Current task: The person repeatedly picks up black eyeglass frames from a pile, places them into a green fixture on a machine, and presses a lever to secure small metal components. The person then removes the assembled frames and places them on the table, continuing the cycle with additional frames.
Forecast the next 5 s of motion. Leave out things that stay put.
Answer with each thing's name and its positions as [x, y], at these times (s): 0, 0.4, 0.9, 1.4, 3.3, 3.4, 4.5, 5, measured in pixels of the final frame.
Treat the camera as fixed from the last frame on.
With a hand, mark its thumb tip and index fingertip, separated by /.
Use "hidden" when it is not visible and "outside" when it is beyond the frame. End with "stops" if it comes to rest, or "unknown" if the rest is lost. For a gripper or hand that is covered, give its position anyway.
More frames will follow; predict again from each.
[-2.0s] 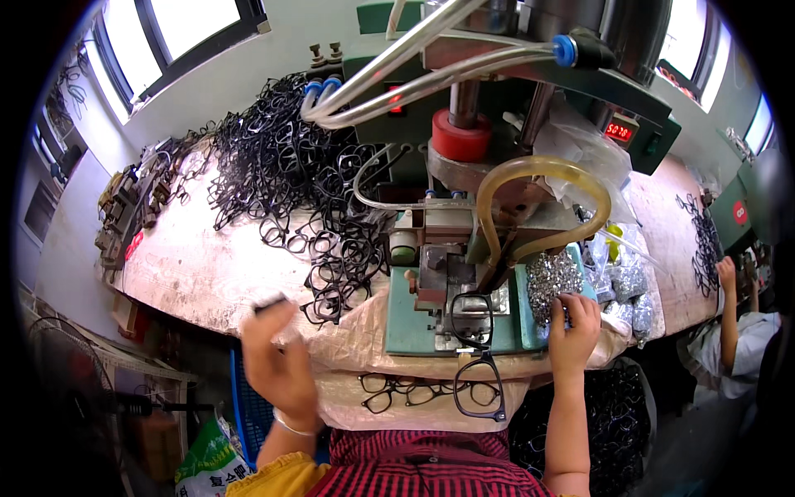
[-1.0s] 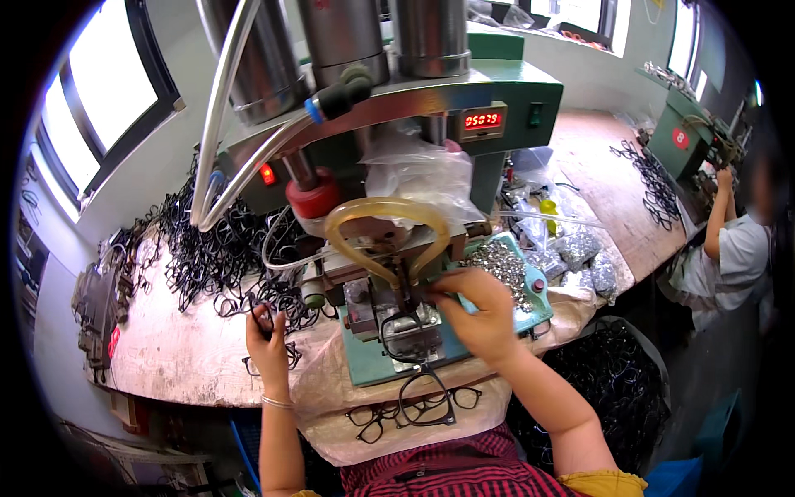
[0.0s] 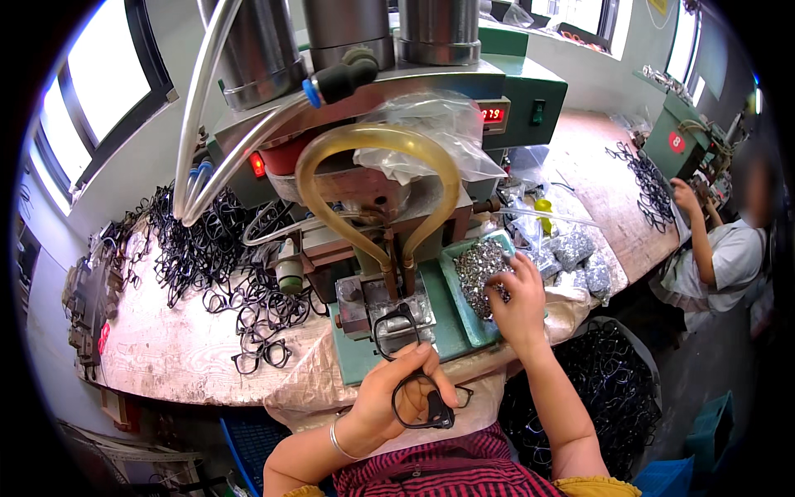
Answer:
black eyeglass frame: hidden hidden hidden hidden [267, 351] [267, 351] [276, 294] [414, 362]
left hand: [416, 343]/[427, 364] [420, 341]/[439, 360] [222, 325]/[217, 321] [269, 368]/[264, 357] [358, 367]/[370, 354] [340, 362]/[349, 350] [282, 308]/[279, 292] [414, 381]/[424, 368]
right hand: [492, 288]/[496, 280] [503, 276]/[501, 270] [480, 284]/[481, 279] [494, 314]/[493, 305] [504, 296]/[510, 292] [508, 292]/[513, 287] [404, 305]/[430, 263] [513, 277]/[516, 263]

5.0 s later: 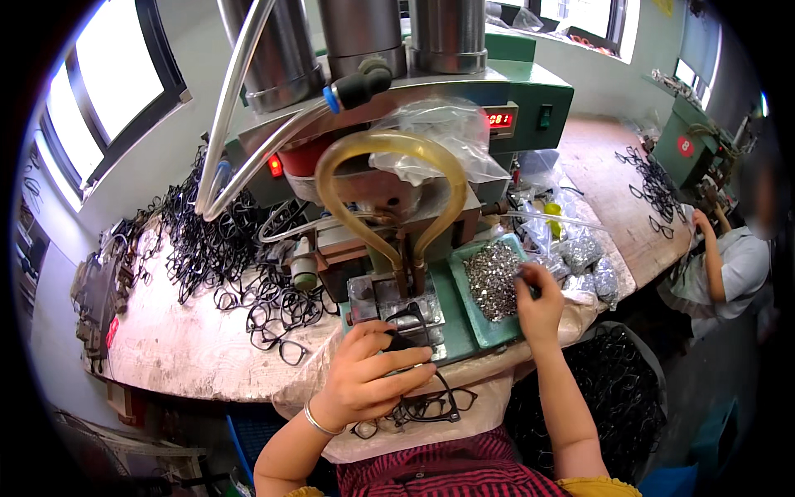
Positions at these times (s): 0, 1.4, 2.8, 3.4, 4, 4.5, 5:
black eyeglass frame: hidden hidden [268, 323] [308, 357] [411, 364] [423, 366] [423, 366]
left hand: [419, 380]/[430, 368] [419, 380]/[427, 365] [266, 342]/[268, 332] [344, 344]/[345, 341] [410, 383]/[423, 369] [281, 296]/[283, 292] [256, 328]/[256, 323]
right hand: [520, 281]/[522, 268] [522, 275]/[516, 268] [432, 296]/[441, 263] [424, 323]/[435, 272] [470, 270]/[469, 260] [506, 266]/[504, 260] [497, 283]/[500, 276]

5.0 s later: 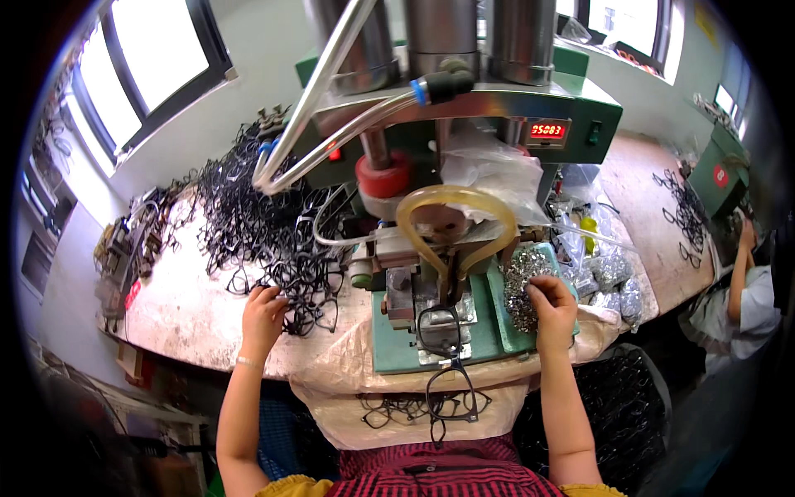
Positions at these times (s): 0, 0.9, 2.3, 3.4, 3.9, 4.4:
black eyeglass frame: [281, 311] [408, 400] [478, 356] hidden hidden hidden
black eyeglass frame: hidden hidden [282, 319] [304, 343] [326, 273] [319, 288]
left hand: [284, 306]/[285, 301] [410, 348]/[423, 355] [342, 313]/[336, 305] [338, 354]/[308, 326] [352, 281]/[339, 273] [339, 292]/[334, 278]
right hand: [529, 289]/[533, 282] [465, 321]/[465, 283] [561, 333]/[563, 325] [456, 295]/[456, 283] [446, 300]/[468, 250] [446, 302]/[472, 253]

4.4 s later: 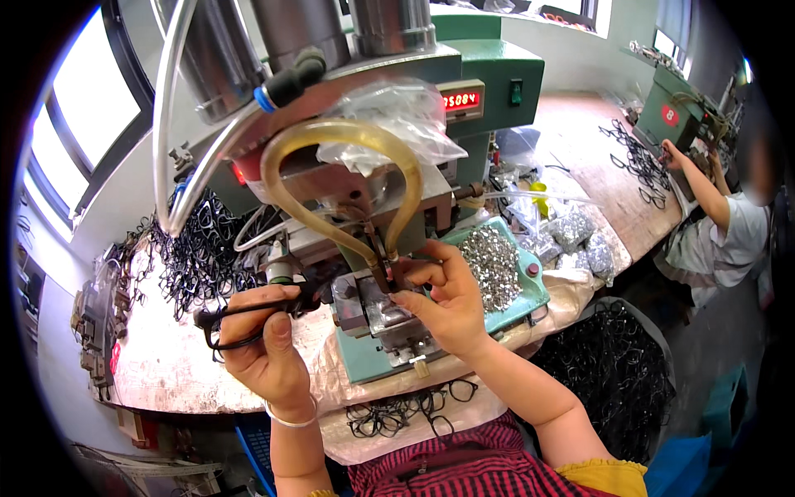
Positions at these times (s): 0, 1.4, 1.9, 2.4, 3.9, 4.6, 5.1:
black eyeglass frame: [258, 316] [420, 358] [414, 361] [414, 361] hidden hidden hidden
black eyeglass frame: hidden hidden hidden [256, 360] [400, 363] [392, 376] [392, 376]
left hand: [276, 316]/[271, 302] [418, 374]/[427, 356] [255, 318]/[247, 320] [254, 343]/[262, 353] [458, 399]/[429, 398] [262, 309]/[265, 299] [232, 310]/[232, 314]
right hand: [397, 300]/[413, 245] [495, 280]/[496, 273] [474, 263]/[471, 255] [525, 310]/[525, 302] [466, 269]/[463, 259] [503, 268]/[505, 262] [462, 286]/[459, 277]

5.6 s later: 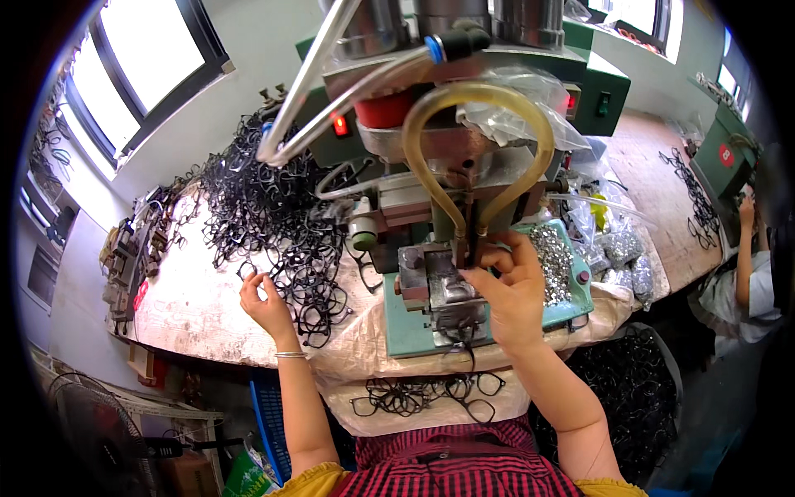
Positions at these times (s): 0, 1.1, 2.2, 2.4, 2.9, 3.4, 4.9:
black eyeglass frame: [258, 278] [386, 336] [461, 351] [461, 351] [461, 351] [461, 351] hidden
black eyeglass frame: hidden hidden hidden hidden [318, 277] [324, 255] [466, 339]
left hand: [266, 278]/[264, 277] [424, 340]/[422, 327] [297, 274]/[296, 269] [320, 284]/[326, 278] [323, 263]/[327, 265] [332, 269]/[340, 257] [283, 272]/[283, 267]
right hand: [467, 272]/[484, 233] [461, 306]/[478, 257] [540, 249]/[543, 240] [549, 259]/[550, 250] [487, 272]/[495, 245] [462, 280]/[480, 237] [585, 300]/[587, 291]

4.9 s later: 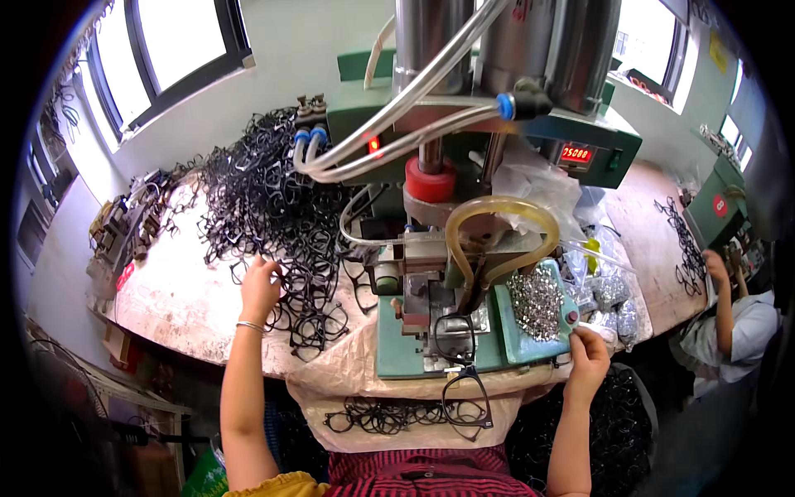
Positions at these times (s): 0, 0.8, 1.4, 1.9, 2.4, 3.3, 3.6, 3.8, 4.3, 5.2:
black eyeglass frame: [255, 271] [325, 331] [468, 377] [457, 373] [462, 377] [462, 377] [462, 377] hidden hidden hidden
black eyeglass frame: hidden hidden hidden hidden hidden [307, 316] [284, 302] [291, 296] [448, 367] [466, 367]
left hand: [276, 279]/[276, 275] [312, 306]/[325, 298] [462, 359]/[466, 375] [468, 356]/[480, 376] [321, 308]/[299, 300] [323, 312]/[317, 311] [308, 292]/[301, 295] [301, 289]/[309, 290] [451, 385]/[476, 373] [315, 291]/[313, 288]
right hand: [571, 338]/[573, 330] [470, 305]/[489, 271] [534, 308]/[540, 301] [548, 291]/[549, 286] [521, 290]/[524, 284] [474, 305]/[486, 285] [455, 308]/[472, 273] [495, 338]/[502, 309] [540, 304]/[543, 301] [530, 321]/[529, 312]

